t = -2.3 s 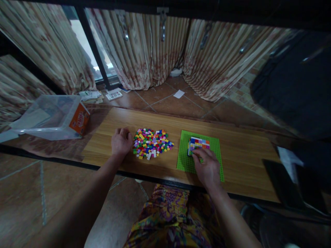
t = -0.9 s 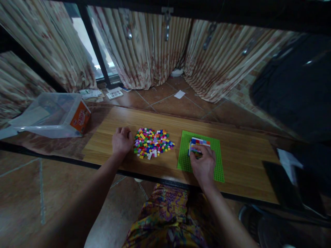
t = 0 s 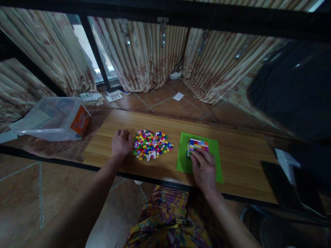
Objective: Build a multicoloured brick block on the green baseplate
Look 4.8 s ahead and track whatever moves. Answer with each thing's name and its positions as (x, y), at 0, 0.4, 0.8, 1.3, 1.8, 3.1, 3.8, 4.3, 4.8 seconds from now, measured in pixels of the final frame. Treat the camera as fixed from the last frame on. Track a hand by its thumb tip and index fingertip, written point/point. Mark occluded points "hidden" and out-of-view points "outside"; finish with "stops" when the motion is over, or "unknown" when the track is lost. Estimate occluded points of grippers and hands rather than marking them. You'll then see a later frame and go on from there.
right hand: (194, 157)/(191, 152) (176, 164)/(172, 161) (171, 151)/(167, 150) (178, 160)/(173, 156) (193, 156)/(191, 155) (200, 161)/(196, 155) (166, 153)/(163, 153) (167, 153)/(164, 154) (192, 157)/(188, 155)

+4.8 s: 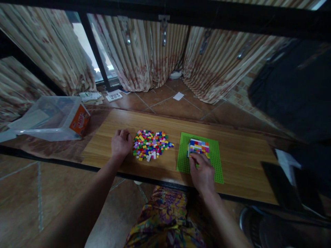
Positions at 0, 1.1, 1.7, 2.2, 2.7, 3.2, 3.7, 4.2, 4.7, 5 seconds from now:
multicoloured brick block: (199, 149) (199, 149) (199, 149) (211, 153) (197, 154) stops
small pink brick: hidden hidden hidden hidden hidden hidden hidden hidden (186, 141) (182, 147)
left hand: (129, 135)/(129, 134) (129, 135)/(129, 134) (128, 134)/(128, 133) (128, 134)/(128, 133) (129, 135)/(128, 133) (149, 135)/(152, 134) (159, 139)/(162, 137) (165, 139)/(166, 135) (191, 143)/(186, 142) (189, 146)/(181, 146)
right hand: (192, 157)/(189, 155) (192, 158)/(189, 157) (189, 150)/(205, 141) (216, 165)/(210, 141) (204, 167)/(198, 142) (227, 156)/(229, 148) (224, 152)/(225, 147) stops

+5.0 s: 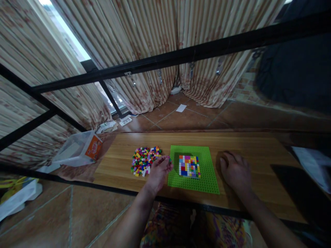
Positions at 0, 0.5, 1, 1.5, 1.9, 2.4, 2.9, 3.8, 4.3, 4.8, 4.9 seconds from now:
small pink brick: (168, 161) (164, 168) (163, 166) (164, 163) (160, 160) (168, 156) (182, 154) (183, 155) hidden hidden hidden
left hand: (171, 159)/(169, 159) (168, 168)/(167, 168) (167, 166)/(167, 165) (164, 164)/(166, 161) (163, 161)/(163, 160) (169, 157)/(169, 156) (181, 156)/(186, 156) (181, 157)/(186, 156) (182, 159)/(185, 154) (158, 152)/(162, 149) (159, 152)/(163, 150)

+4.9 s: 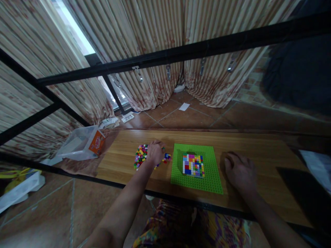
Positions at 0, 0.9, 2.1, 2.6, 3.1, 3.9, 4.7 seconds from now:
left hand: (162, 150)/(166, 147) (179, 158)/(185, 157) (182, 154)/(183, 150) (185, 152)/(188, 158) (185, 153)/(188, 157) (161, 155)/(165, 152) (172, 155)/(176, 158)

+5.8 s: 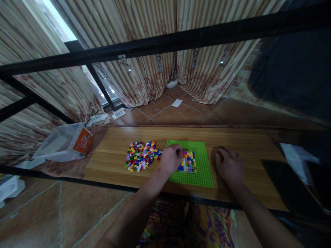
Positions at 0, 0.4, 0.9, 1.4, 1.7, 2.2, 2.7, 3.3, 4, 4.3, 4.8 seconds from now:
small green brick: hidden hidden hidden hidden hidden hidden hidden hidden (167, 158) (178, 155) (181, 154)
left hand: (180, 152)/(183, 151) (181, 152)/(184, 152) (182, 154)/(183, 152) (180, 148)/(180, 156) (180, 149)/(181, 156) (180, 149)/(181, 157) (180, 149)/(182, 156) (153, 161)/(158, 160) (168, 158)/(171, 156) (178, 155)/(182, 154) (179, 154)/(183, 153)

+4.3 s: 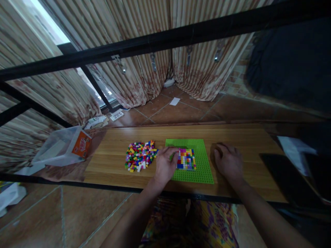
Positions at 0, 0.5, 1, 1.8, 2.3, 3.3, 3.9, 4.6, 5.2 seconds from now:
left hand: (177, 154)/(181, 152) (178, 152)/(182, 151) (179, 153)/(179, 146) (180, 153)/(183, 149) (179, 148)/(181, 145) (160, 155)/(165, 152) (159, 149)/(161, 149) (158, 150)/(158, 151) (157, 160)/(159, 158)

